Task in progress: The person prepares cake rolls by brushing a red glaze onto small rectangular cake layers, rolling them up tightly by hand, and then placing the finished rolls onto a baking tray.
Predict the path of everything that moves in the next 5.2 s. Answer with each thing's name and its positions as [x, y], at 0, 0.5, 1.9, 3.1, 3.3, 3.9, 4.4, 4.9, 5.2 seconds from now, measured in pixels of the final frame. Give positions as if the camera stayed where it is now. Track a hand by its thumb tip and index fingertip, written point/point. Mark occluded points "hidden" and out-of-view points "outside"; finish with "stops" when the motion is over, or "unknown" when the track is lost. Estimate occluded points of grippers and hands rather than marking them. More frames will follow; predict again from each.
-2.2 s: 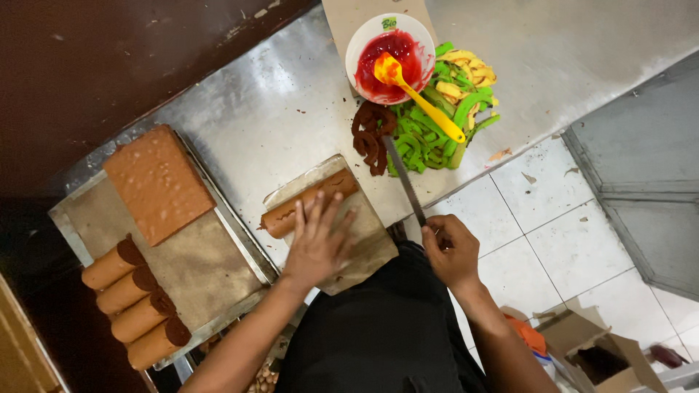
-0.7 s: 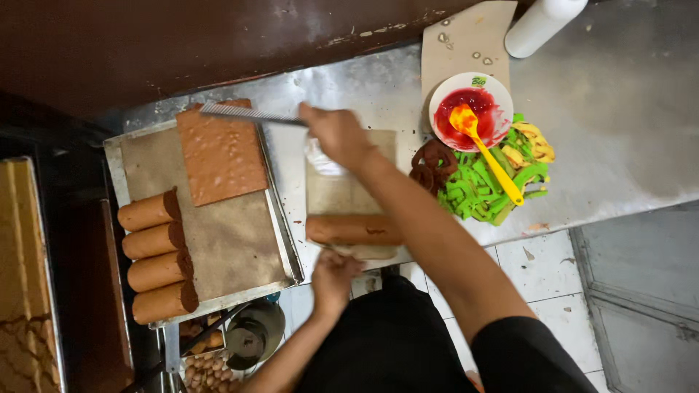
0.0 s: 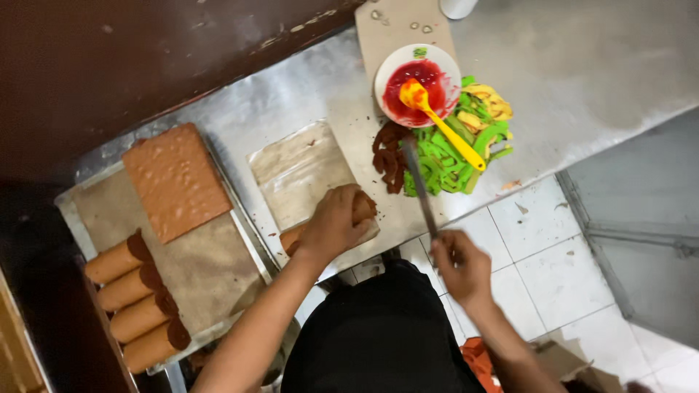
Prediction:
long serrated knife: [423, 196] [392, 243] [380, 231] [338, 253] [338, 254] [335, 241] [343, 251] [370, 287] [392, 178]
brown cake roll: [325, 223] [325, 224] [328, 226] [312, 234] stops
left hand: [368, 223]/[359, 190] [366, 211]/[361, 199] [373, 215]/[362, 201] [321, 228]/[318, 217] [320, 227]/[317, 221] [327, 229]/[321, 218] [329, 230]/[322, 220] [319, 228]/[318, 221] [320, 231]/[308, 217]
right hand: [433, 242]/[433, 239] [407, 271]/[406, 263] [387, 254]/[387, 244] [362, 296]/[358, 287] [361, 297]/[358, 288] [352, 274]/[350, 269] [361, 288]/[360, 286] [389, 323]/[389, 317] [410, 215]/[410, 213]

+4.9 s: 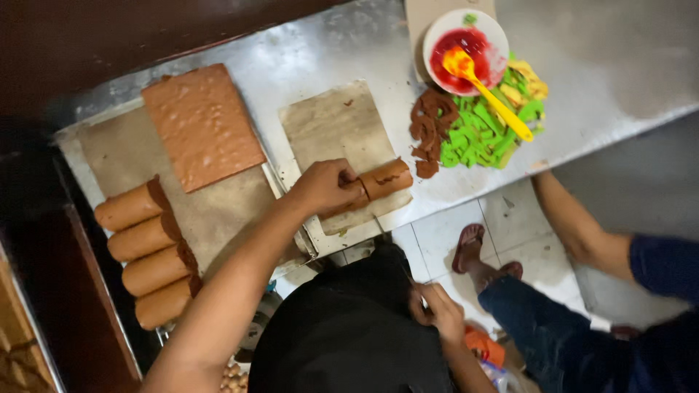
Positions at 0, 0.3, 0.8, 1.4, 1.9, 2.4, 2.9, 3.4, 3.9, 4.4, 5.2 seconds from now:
long serrated knife: [396, 258] [436, 148] [423, 148] stops
brown cake roll: [345, 199] [348, 199] [349, 196] [232, 266] [224, 275] [222, 281] stops
brown cake roll: [387, 179] [387, 179] [379, 182] [367, 180] [218, 235] [207, 244] [195, 256] [205, 256] stops
flat rectangular brown cake layer: [203, 127] [203, 127] [203, 127] [203, 127] [203, 127] [203, 127] [203, 127] [203, 127] [216, 122] [290, 108] [345, 168]
left hand: [356, 191]/[353, 185] [362, 193]/[344, 179] [347, 211]/[344, 178] [238, 283]/[233, 251] [215, 291]/[208, 269] [218, 307]/[175, 283] [216, 296]/[188, 290] [194, 221]/[154, 201] [205, 111]/[181, 107] [279, 146]/[245, 117] [307, 161]/[310, 154]
right hand: [413, 294]/[413, 289] [450, 187]/[451, 184] [391, 199]/[375, 166] [376, 202]/[365, 167] [240, 255]/[220, 222] [228, 261]/[205, 230] [207, 259]/[192, 223] [341, 204]/[340, 169] [338, 193]/[334, 176] [308, 134]/[266, 171] [410, 147]/[378, 136]

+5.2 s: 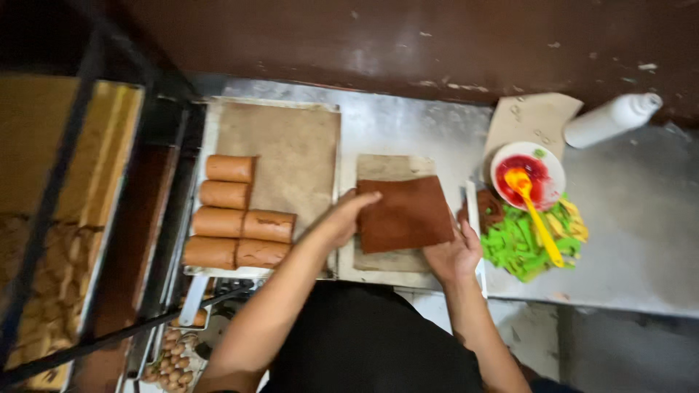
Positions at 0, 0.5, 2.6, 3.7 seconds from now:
flat rectangular brown cake layer: [404, 214] [400, 219] [395, 224] [395, 224]
left hand: [381, 194]/[380, 191] [385, 201]/[369, 196] [363, 317]/[355, 308] [308, 392]/[318, 387]
right hand: [465, 221]/[442, 202] [449, 229]/[435, 213] [423, 289]/[408, 266] [418, 363]/[397, 360]

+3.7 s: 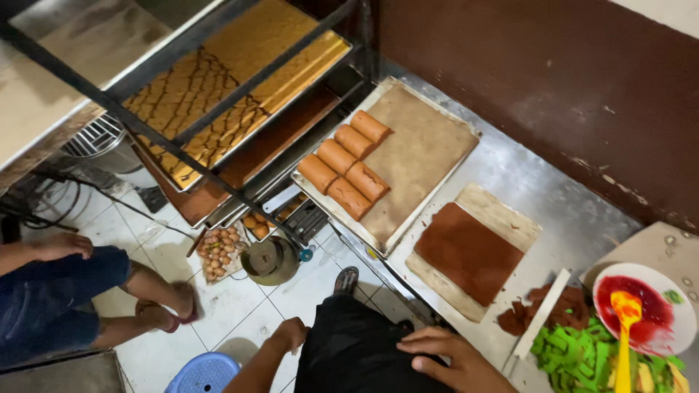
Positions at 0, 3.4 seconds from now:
left hand: [297, 339]/[306, 343] [316, 327]/[310, 339]
right hand: [412, 360]/[395, 348] [411, 351]/[420, 357]

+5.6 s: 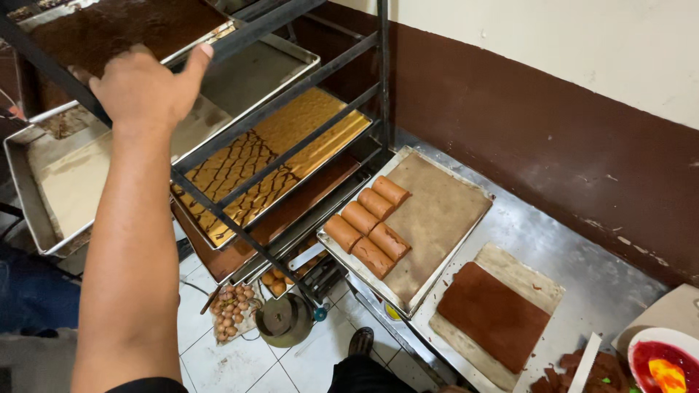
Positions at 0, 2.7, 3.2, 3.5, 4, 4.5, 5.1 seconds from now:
left hand: [207, 45]/[146, 70] [318, 212]/[281, 195] [339, 187]/[313, 152] [273, 111]/[222, 61] [324, 187]/[324, 184] [434, 349]/[432, 316] [410, 312]/[381, 265]

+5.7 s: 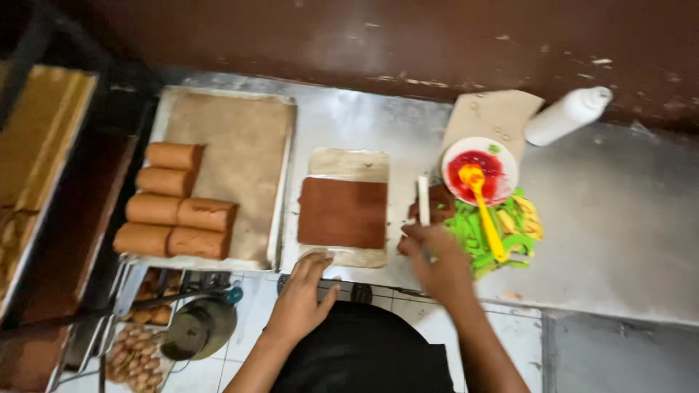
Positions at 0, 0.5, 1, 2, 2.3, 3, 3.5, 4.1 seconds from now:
yellow spatula: [484, 213] [505, 194] [493, 193] hidden hidden [359, 209] [353, 205] [271, 196]
left hand: [336, 284]/[332, 258] [347, 298]/[342, 259] [348, 299]/[332, 256] [257, 330]/[250, 327] [261, 331]/[254, 333] [322, 292]/[326, 269] [313, 303]/[318, 274] [312, 306]/[323, 273]
right hand: [411, 247]/[413, 232] [515, 211]/[524, 210] [521, 213]/[520, 218] unknown

